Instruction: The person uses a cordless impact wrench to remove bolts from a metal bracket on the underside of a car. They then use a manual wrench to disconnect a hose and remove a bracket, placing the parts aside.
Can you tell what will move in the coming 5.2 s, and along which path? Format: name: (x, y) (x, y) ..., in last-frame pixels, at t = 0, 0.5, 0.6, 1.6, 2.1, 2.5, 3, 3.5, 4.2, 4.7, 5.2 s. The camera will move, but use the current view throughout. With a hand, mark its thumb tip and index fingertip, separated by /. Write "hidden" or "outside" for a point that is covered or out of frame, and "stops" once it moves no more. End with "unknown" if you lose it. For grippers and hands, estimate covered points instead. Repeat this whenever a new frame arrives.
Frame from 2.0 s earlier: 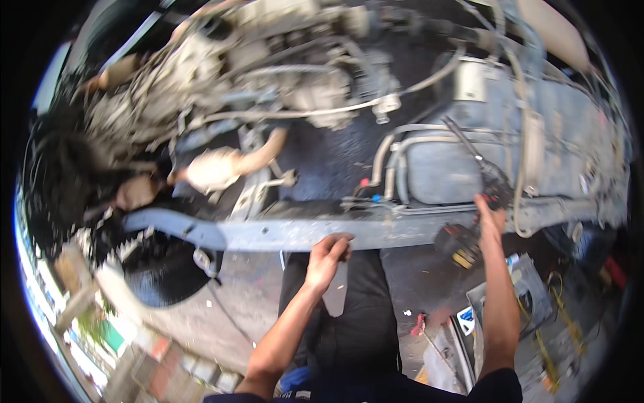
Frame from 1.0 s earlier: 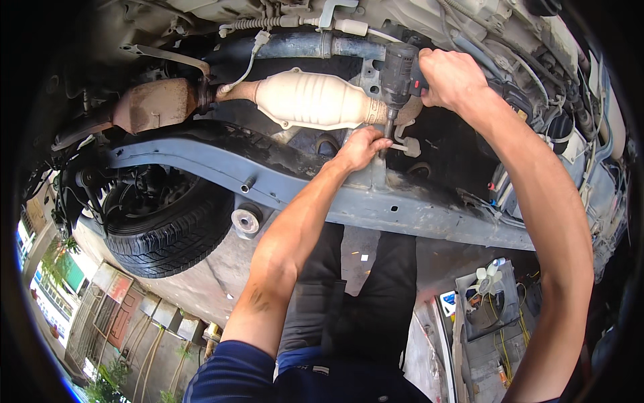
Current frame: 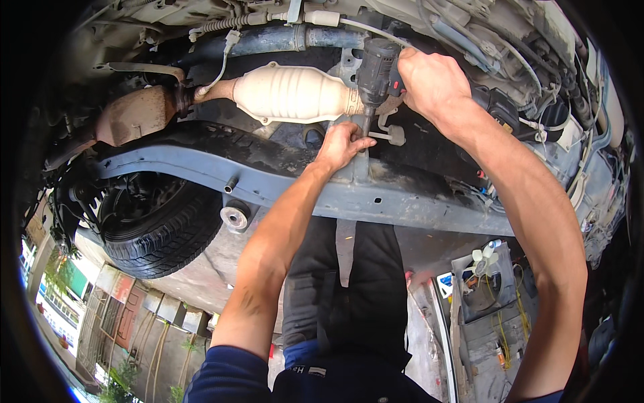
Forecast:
black cordless impact wrench: (380, 69) (387, 71) (385, 70) (406, 49) (413, 62) (425, 66) (423, 99) (415, 161) (433, 77) (383, 63) (374, 61)
steel socket extension bar: (366, 123) (370, 123) (368, 122) (368, 118) (367, 109) (358, 105) (356, 155) (355, 216) (376, 133) (367, 120) (365, 120)
left hand: (375, 145)/(354, 143) (375, 145)/(361, 140) (374, 145)/(359, 141) (366, 154)/(356, 145) (372, 144)/(359, 137) (368, 144)/(358, 142) (343, 188)/(331, 180) (336, 248)/(330, 232) (388, 141)/(368, 139) (379, 120)/(360, 122) (375, 121)/(356, 123)
right hand: (417, 88)/(416, 71) (422, 88)/(423, 65) (424, 85)/(421, 67) (423, 80)/(443, 62) (436, 87)/(455, 69) (437, 98)/(460, 85) (435, 135)/(452, 114) (424, 192)/(430, 167) (455, 112)/(467, 94) (417, 84)/(418, 64) (414, 80)/(410, 51)

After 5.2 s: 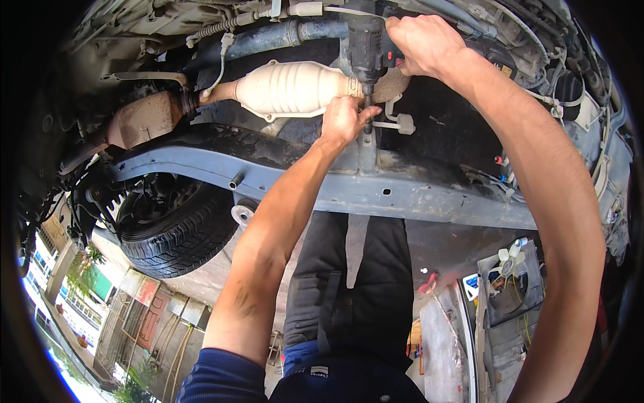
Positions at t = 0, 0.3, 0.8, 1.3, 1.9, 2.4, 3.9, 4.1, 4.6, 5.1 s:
black cordless impact wrench: (368, 46) (374, 46) (373, 47) (375, 48) (373, 45) (381, 43) (493, 215) (516, 255) (586, 229) (577, 208)
steel socket extension bar: (368, 109) (368, 109) (366, 109) (365, 105) (366, 103) (369, 103) (453, 216) (538, 205) (613, 195) (599, 175)
handful of small bolts: hidden hidden hidden hidden hidden hidden (353, 199) (382, 219) (507, 204) (521, 187)
left hand: (380, 110)/(361, 114) (381, 109)/(361, 115) (382, 113)/(366, 116) (382, 116)/(370, 118) (380, 123)/(369, 122) (375, 139)/(365, 128) (365, 209)/(356, 200) (387, 217)/(387, 221) (504, 195)/(510, 192) (523, 175)/(525, 164)
right hand: (412, 61)/(403, 31) (412, 60)/(407, 35) (413, 65)/(405, 54) (415, 60)/(407, 49) (411, 61)/(405, 48) (417, 61)/(417, 40) (476, 238)/(482, 230) (516, 246)/(513, 248) (591, 217)/(586, 222) (584, 198)/(578, 200)

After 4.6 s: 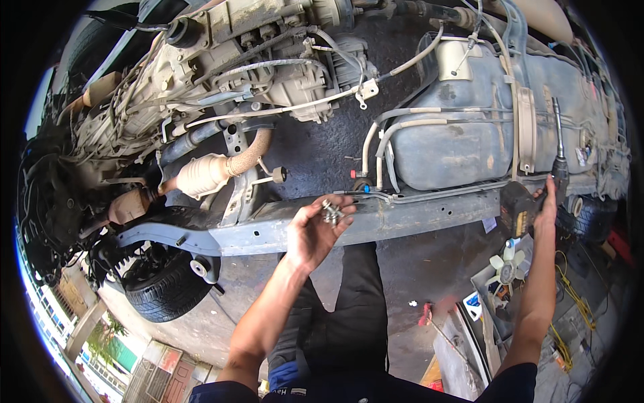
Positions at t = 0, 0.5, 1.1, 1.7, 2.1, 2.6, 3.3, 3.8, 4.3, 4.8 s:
black cordless impact wrench: (548, 191) (537, 175) (531, 180) (531, 180) (531, 180) (531, 180) (531, 180) (531, 180) hidden hidden
steel socket extension bar: (558, 127) (542, 119) (546, 115) (546, 115) hidden hidden hidden hidden hidden hidden
handful of small bolts: (331, 212) (348, 189) (407, 234) (375, 173) outside outside hidden hidden hidden hidden
left hand: (315, 205)/(336, 200) (330, 178)/(355, 165) (411, 242)/(413, 222) (167, 62)/(164, 52) (173, 38)/(175, 34) (171, 45)/(174, 40) (176, 33)/(176, 30) (158, 66)/(157, 60) (190, 188)/(189, 197) (175, 159)/(162, 159)
right hand: (547, 174)/(545, 184) (540, 158)/(535, 165) (436, 208)/(399, 190) (386, 133)/(367, 149) outside outside outside (256, 203)/(250, 175) (258, 175)/(254, 152) (218, 168)/(212, 149)

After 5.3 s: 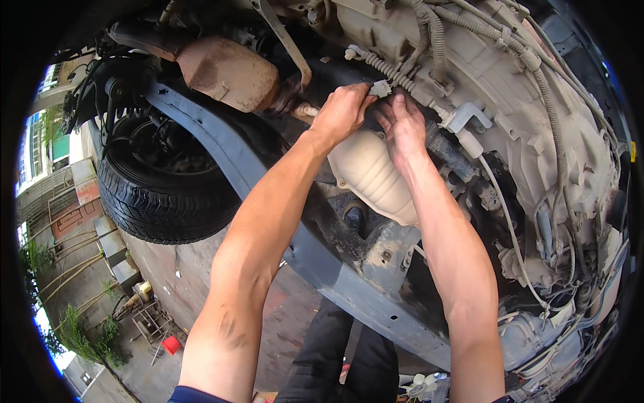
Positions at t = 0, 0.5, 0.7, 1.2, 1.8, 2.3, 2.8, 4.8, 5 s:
grey sensor connector with wire: (380, 89) (381, 89) (381, 89) (388, 88) (389, 88) (390, 88) (386, 89) (393, 86) (385, 88)
left hand: (373, 97)/(366, 95) (374, 97)/(362, 97) (375, 99)/(368, 93) (381, 104)/(376, 98) (380, 107)/(378, 101) (378, 108)/(380, 99) (382, 104)/(377, 96) (391, 86)/(384, 98) (384, 89)/(378, 106)
right hand: (397, 94)/(390, 89) (399, 93)/(389, 83) (399, 90)/(386, 75) (412, 90)/(390, 71) (413, 89)/(395, 74) (415, 89)/(397, 74) (410, 87)/(391, 74) (414, 85)/(392, 70) (405, 88)/(385, 73)

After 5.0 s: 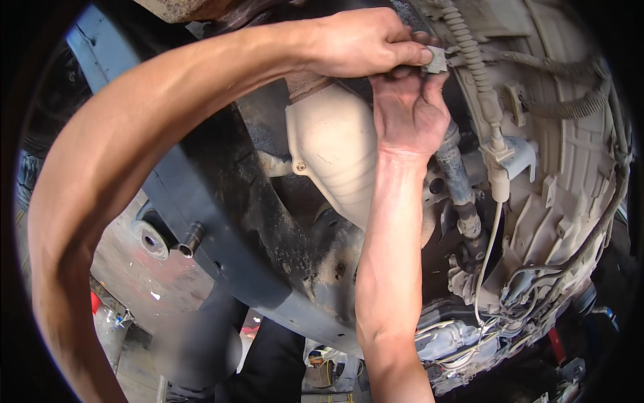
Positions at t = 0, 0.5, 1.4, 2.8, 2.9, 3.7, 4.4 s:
left hand: (429, 59)/(399, 75) (396, 90)/(371, 63) (216, 373)/(220, 370) (49, 214)/(53, 215) (33, 177)/(37, 178) unknown
right hand: (449, 70)/(430, 36) (431, 168)/(399, 140) (239, 339)/(244, 323) (37, 177)/(43, 169) (41, 188)/(47, 182) unknown

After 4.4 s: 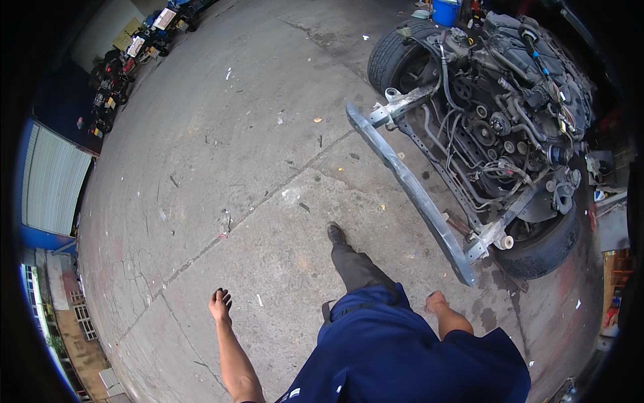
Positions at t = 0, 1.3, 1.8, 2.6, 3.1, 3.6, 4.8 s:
left hand: (220, 292)/(222, 289) (273, 39)/(274, 42) (313, 35)/(313, 39) outside (423, 10)/(423, 12) outside (488, 1)/(487, 3)
right hand: (425, 297)/(426, 297) (327, 133)/(330, 136) (390, 6)/(391, 9) (420, 46)/(420, 50) (491, 16)/(491, 18) (498, 35)/(497, 36) (517, 20)/(517, 20)

